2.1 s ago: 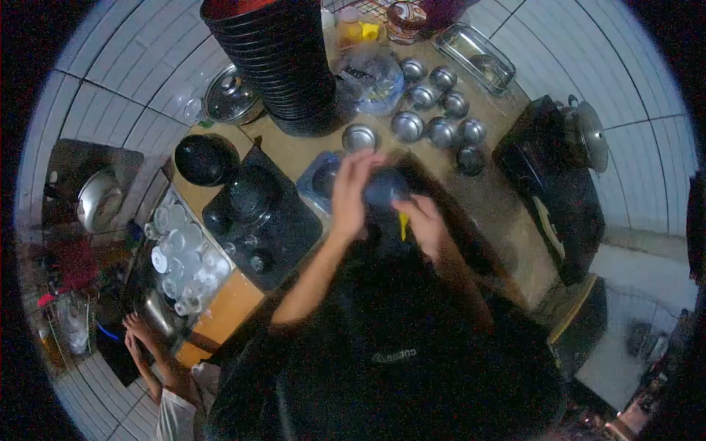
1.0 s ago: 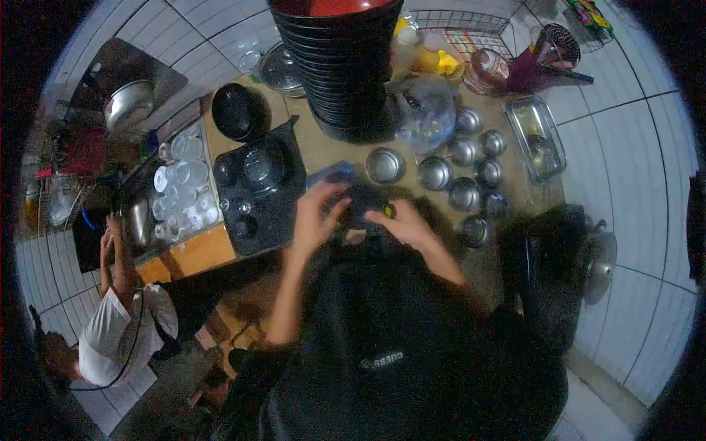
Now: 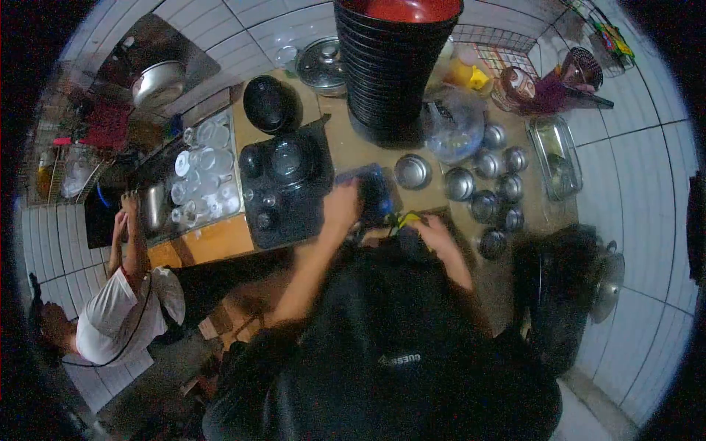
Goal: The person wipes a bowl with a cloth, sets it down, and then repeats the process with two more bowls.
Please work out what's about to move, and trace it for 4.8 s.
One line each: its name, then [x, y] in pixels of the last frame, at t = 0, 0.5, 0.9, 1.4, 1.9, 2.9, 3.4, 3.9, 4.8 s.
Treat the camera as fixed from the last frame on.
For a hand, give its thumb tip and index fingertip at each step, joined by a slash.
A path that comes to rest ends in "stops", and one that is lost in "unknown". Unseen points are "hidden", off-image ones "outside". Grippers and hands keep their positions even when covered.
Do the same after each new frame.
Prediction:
dark grey and yellow cloth: [410, 232] [418, 235] [423, 242] [425, 244] [418, 246] [389, 264] [387, 258] [397, 264] [367, 226]
small black bowl: [252, 161] [252, 161] [252, 161] [252, 161] [252, 161] [245, 160] [242, 149] [291, 183] [353, 223]
left hand: [353, 197]/[352, 180] [364, 203]/[361, 204] [368, 195]/[364, 193] [309, 180]/[305, 178] [258, 166]/[235, 163] [255, 161]/[237, 155] [254, 150]/[236, 140] [268, 164]/[306, 165] [346, 209]/[369, 210]
right hand: [410, 222]/[413, 214] [421, 226]/[425, 221] [423, 235]/[423, 229] [423, 240]/[426, 230] [417, 239]/[420, 234] [392, 258]/[395, 257] [390, 252]/[393, 250] [413, 277]/[413, 256] [357, 261]/[367, 237]

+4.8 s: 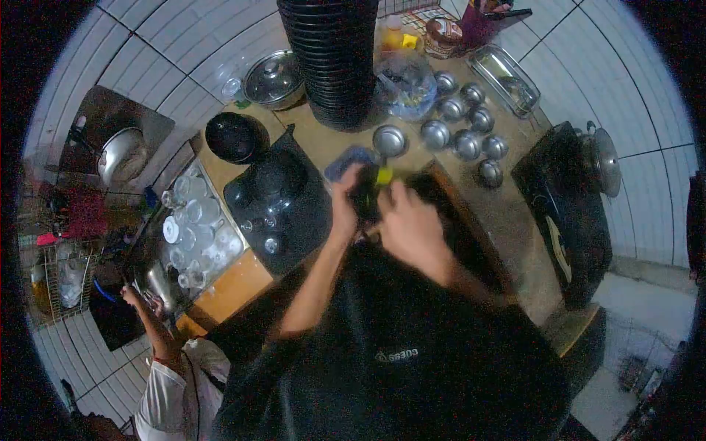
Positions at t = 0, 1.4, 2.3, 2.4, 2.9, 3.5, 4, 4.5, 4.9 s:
dark grey and yellow cloth: [377, 187] [388, 179] [387, 187] [383, 191] [417, 167] [403, 202] [406, 202] [373, 248] [395, 240]
small black bowl: [363, 192] [381, 172] [379, 175] [371, 173] [373, 175] [376, 178] [376, 183] hidden hidden
left hand: [351, 177]/[372, 173] [361, 156]/[391, 146] [356, 159]/[385, 150] [353, 160]/[384, 150] [345, 154]/[377, 146] [347, 155]/[379, 151] [350, 158]/[382, 158] [364, 160]/[376, 155] [355, 161]/[367, 161]
right hand: [383, 224]/[381, 198] [397, 211]/[394, 185] [396, 221]/[390, 193] [389, 230]/[380, 201] [416, 195]/[417, 161] [417, 206]/[409, 166] [421, 199]/[411, 168] [376, 239]/[372, 225] [401, 229]/[391, 216]

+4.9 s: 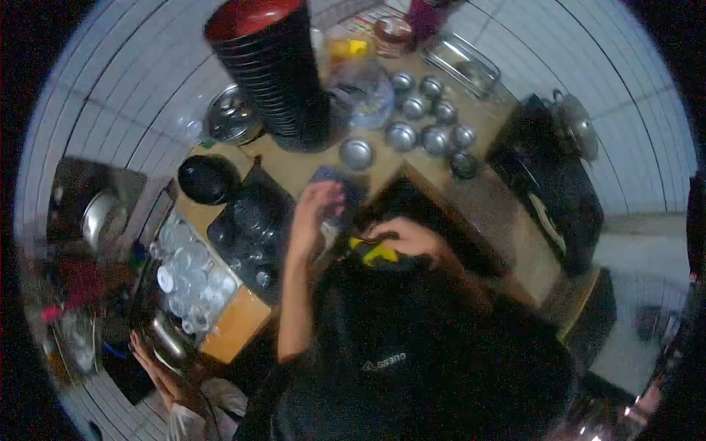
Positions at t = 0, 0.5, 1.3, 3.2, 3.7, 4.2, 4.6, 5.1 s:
dark grey and yellow cloth: [377, 254] [426, 282] [423, 306] hidden hidden hidden hidden [418, 341]
left hand: [321, 187]/[333, 183] [360, 238]/[362, 241] [372, 277]/[375, 277] [360, 266]/[361, 248] [403, 194]/[402, 178] [400, 180]/[399, 163] [353, 215]/[352, 194] [393, 271]/[389, 268]
right hand: [381, 242]/[369, 230] [434, 271]/[429, 262] [431, 304]/[426, 303] [385, 307]/[381, 309] [387, 282]/[383, 284] [394, 279]/[390, 280] [416, 288]/[410, 288] [440, 301]/[432, 298]

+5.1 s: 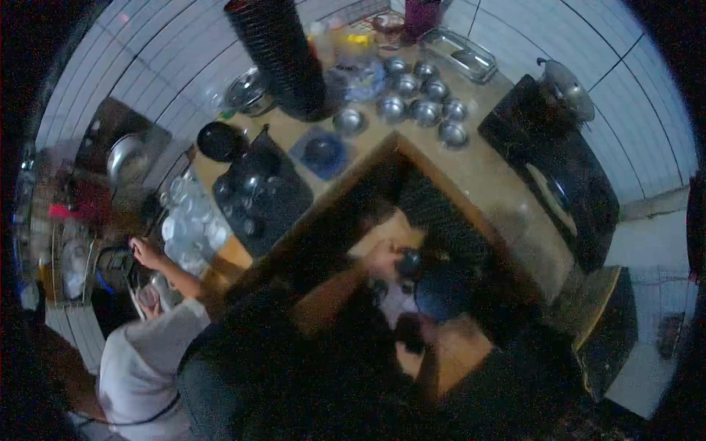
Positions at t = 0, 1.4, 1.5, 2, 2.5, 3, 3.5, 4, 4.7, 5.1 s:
dark grey and yellow cloth: [409, 331] [309, 214] [311, 218] [334, 232] [394, 248] [430, 219] [440, 190] [436, 190] [451, 208] [430, 213]
small black bowl: [408, 262] [309, 209] [310, 212] [314, 208] [369, 191] hidden hidden hidden [433, 177] [396, 179]
left hand: [378, 232]/[373, 228] [303, 188]/[325, 188] [305, 190]/[324, 188] [301, 198]/[314, 184] [378, 184]/[365, 164] [442, 165]/[438, 140] [423, 146]/[421, 123] [413, 139]/[417, 126] [417, 145]/[443, 153] [377, 155]/[396, 158]
right hand: [437, 285]/[429, 284] [320, 228]/[316, 200] [319, 234]/[313, 206] [332, 214]/[332, 202] [398, 200]/[399, 196] [452, 194]/[446, 187] [456, 182]/[450, 180] [450, 180]/[448, 181] [459, 189]/[450, 188] [434, 200]/[436, 196]

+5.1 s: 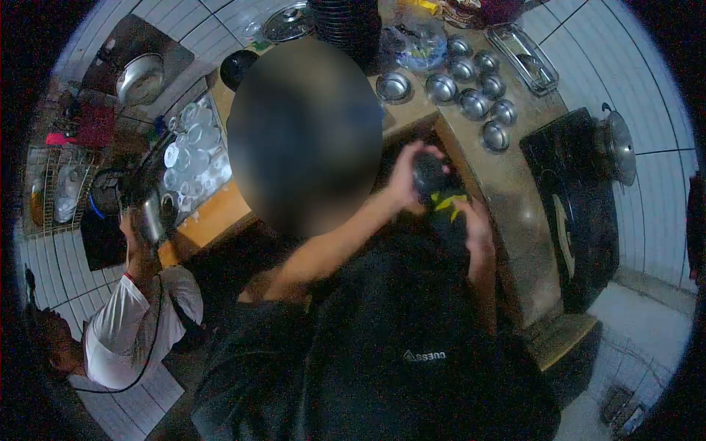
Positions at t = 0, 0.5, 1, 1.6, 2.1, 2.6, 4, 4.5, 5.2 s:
dark grey and yellow cloth: [447, 209] [425, 190] [427, 195] [438, 191] [425, 200] [422, 128] [388, 149] [396, 147] [398, 166]
small black bowl: [428, 172] [423, 173] [426, 179] [433, 168] [427, 161] [374, 116] [372, 123] [358, 107] [353, 109]
left hand: [417, 141]/[435, 150] [413, 140]/[448, 158] [413, 149]/[449, 161] [420, 151]/[426, 142] [426, 162]/[425, 138] [354, 95]/[372, 88] [347, 103]/[350, 95] [342, 98]/[334, 89] [243, 110]/[231, 101]
right hand: [456, 200]/[458, 194] [432, 204]/[432, 176] [442, 210]/[428, 179] [439, 192]/[440, 171] [433, 194]/[428, 184] [434, 121]/[426, 111] [392, 125]/[395, 123] [405, 129]/[410, 125] [401, 150]/[405, 146]

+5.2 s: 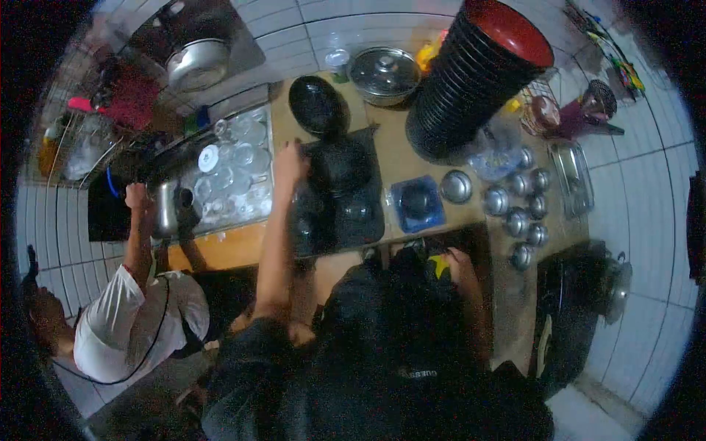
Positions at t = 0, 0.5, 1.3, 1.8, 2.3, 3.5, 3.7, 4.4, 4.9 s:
dark grey and yellow cloth: [436, 268] [430, 270] [430, 267] [429, 269] [428, 268] [438, 222] [424, 256] [464, 240] [452, 271]
small black bowl: [300, 161] [294, 160] [293, 149] [210, 139] [319, 176] [426, 214] [428, 215] [458, 232] [451, 234]
left hand: [307, 157]/[297, 140] [293, 170]/[292, 141] [301, 164]/[279, 133] [191, 143]/[214, 136] [287, 170]/[324, 154] [424, 203]/[441, 199] [421, 215]/[434, 196] [454, 220]/[469, 214] [447, 233]/[454, 197]
right hand: [445, 256]/[447, 250] [438, 261]/[437, 255] [436, 255]/[438, 252] [436, 257]/[439, 250] [435, 255]/[436, 248] [433, 249]/[440, 220] [426, 260]/[424, 237] [452, 269]/[461, 240] [443, 268]/[449, 257]

